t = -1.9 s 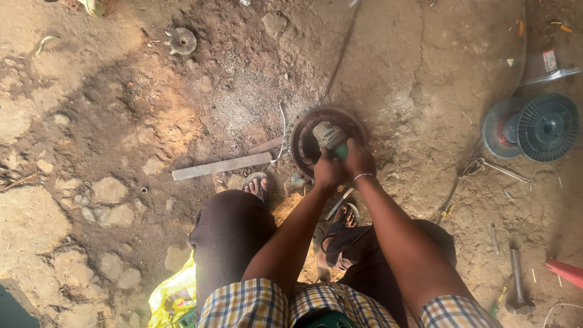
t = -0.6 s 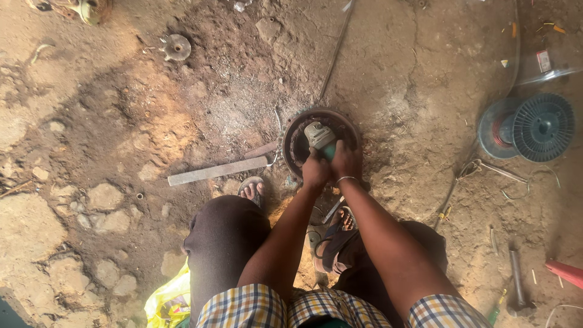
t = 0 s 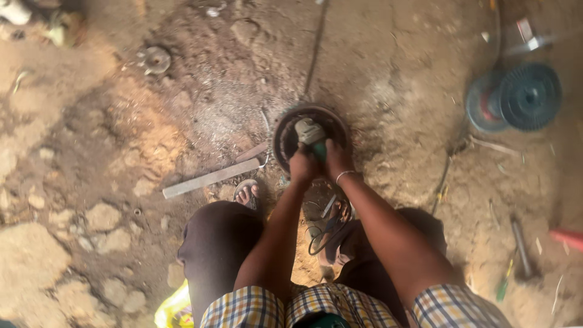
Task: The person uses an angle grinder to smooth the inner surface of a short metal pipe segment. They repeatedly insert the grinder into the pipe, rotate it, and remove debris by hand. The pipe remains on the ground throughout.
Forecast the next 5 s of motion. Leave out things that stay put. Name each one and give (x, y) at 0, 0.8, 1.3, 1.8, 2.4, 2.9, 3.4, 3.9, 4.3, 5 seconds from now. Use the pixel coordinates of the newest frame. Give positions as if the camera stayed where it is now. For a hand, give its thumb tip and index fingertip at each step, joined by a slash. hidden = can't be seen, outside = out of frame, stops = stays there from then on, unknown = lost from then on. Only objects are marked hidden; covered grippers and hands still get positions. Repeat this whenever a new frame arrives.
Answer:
green angle grinder: (318, 149) (306, 151) (308, 152) (303, 151) (295, 153) (371, 148) (481, 154) (467, 151) (473, 149) (464, 156)
left hand: (311, 148)/(310, 145) (306, 156)/(292, 139) (309, 159)/(294, 140) (308, 156)/(291, 136) (295, 156)/(285, 139) (367, 180)/(366, 164) (302, 176)/(303, 163) (306, 173)/(302, 167) (318, 151)/(298, 156) (312, 96)/(306, 101)
right hand: (323, 142)/(325, 138) (309, 157)/(320, 146) (306, 161)/(319, 152) (296, 166)/(315, 153) (290, 163)/(308, 151) (358, 156)/(364, 148) (491, 137)/(494, 131) (474, 135)/(491, 126) (480, 133)/(495, 128) (490, 137)/(479, 145)

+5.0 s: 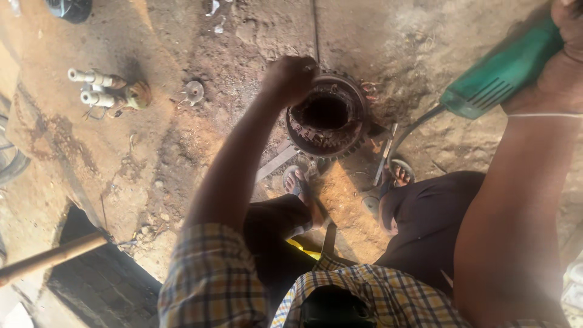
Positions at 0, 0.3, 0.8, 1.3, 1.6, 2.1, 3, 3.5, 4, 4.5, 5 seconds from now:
green angle grinder: (528, 59) (526, 53) (522, 55) (518, 55) (521, 55) (535, 75) (560, 95) (553, 81) (502, 53) (388, 103) (367, 108)
copper winding ring: (326, 114) (326, 114) (326, 115) (328, 116) (320, 115) (324, 114) (331, 74) stops
left hand: (313, 67)/(314, 74) (284, 90)/(275, 106) (300, 121)/(291, 125) (301, 116)/(292, 118) (280, 112)/(278, 117) (293, 127)/(280, 117) (322, 18)/(321, 12) outside (478, 129)/(439, 75) (395, 151)/(371, 137) (369, 116)/(353, 117)
right hand: (564, 15)/(550, 33) (562, 13)/(545, 26) (555, 14)/(542, 19) (565, 11)/(545, 22) (552, 13)/(534, 13) (560, 14)/(537, 13) outside/(577, 38) outside/(574, 15) (576, 22)/(514, 10) (412, 73)/(383, 75) (367, 114)/(380, 102)

